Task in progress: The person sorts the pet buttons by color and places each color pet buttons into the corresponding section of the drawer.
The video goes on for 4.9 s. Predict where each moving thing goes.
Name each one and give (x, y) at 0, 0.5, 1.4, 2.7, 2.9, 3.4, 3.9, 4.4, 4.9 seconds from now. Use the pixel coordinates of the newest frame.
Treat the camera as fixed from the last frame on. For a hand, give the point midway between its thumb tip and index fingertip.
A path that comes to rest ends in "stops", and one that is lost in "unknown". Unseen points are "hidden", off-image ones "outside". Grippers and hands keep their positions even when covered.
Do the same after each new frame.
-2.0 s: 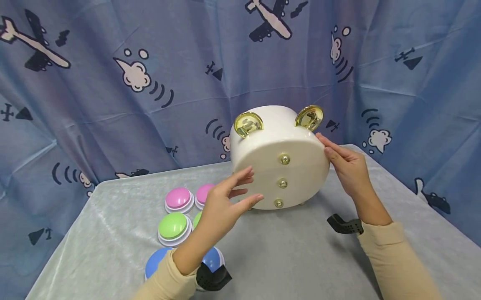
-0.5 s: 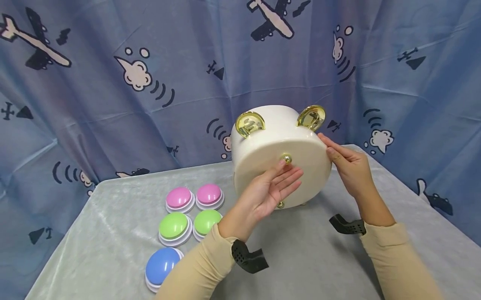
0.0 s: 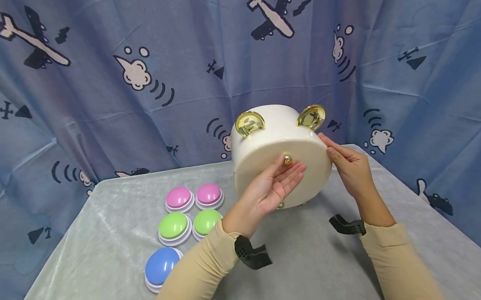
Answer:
cream top drawer with gold knob: (285, 154) (286, 154) (287, 161) (292, 173) (293, 175) (295, 179) (296, 182) stops
left hand: (295, 157) (294, 157) (298, 166) (307, 188) (308, 191) (312, 199) (317, 206) (318, 210) (318, 212)

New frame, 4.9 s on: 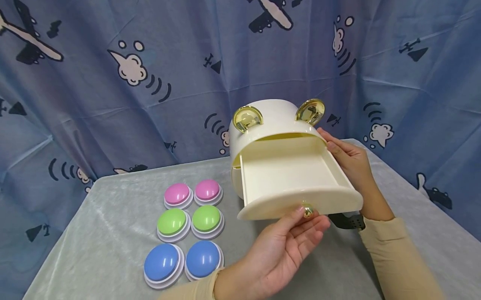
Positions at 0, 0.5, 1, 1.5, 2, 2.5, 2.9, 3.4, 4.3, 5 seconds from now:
left hand: (317, 209) (317, 210) (317, 211) (336, 236) (275, 250) (212, 179) (183, 168) (180, 179) (183, 185) (186, 190)

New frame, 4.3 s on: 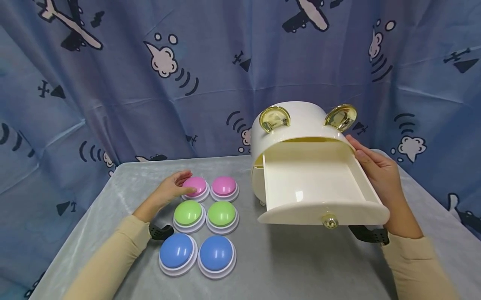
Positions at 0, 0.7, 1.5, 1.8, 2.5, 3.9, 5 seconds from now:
pink pet button: (195, 188) (195, 188) (195, 188) (195, 189) (195, 189) (196, 169) (239, 161)
left hand: (202, 179) (204, 184) (204, 185) (203, 185) (204, 185) (204, 166) (247, 157)

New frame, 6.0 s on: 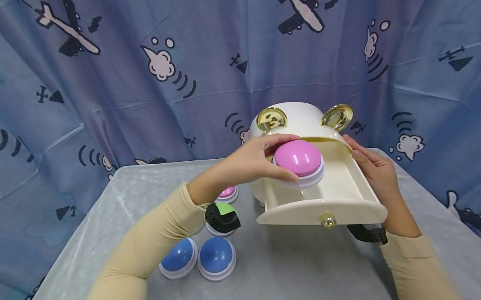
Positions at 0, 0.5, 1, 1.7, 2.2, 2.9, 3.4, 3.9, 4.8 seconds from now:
pink pet button: (298, 163) (318, 164) (332, 168) (334, 174) (334, 174) (336, 179) stops
left hand: (307, 158) (326, 159) (342, 163) (346, 171) (347, 171) (345, 175) (341, 167) (296, 154) (235, 171)

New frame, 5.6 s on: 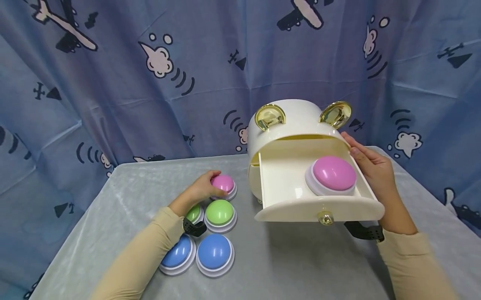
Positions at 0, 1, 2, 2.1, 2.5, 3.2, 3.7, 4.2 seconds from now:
pink pet button: (222, 187) (224, 182) (254, 150) (267, 152) (297, 163) (297, 170) (299, 173) (295, 174)
left hand: (232, 183) (232, 181) (247, 155) (255, 156) (291, 164) (300, 172) (299, 176) (297, 177)

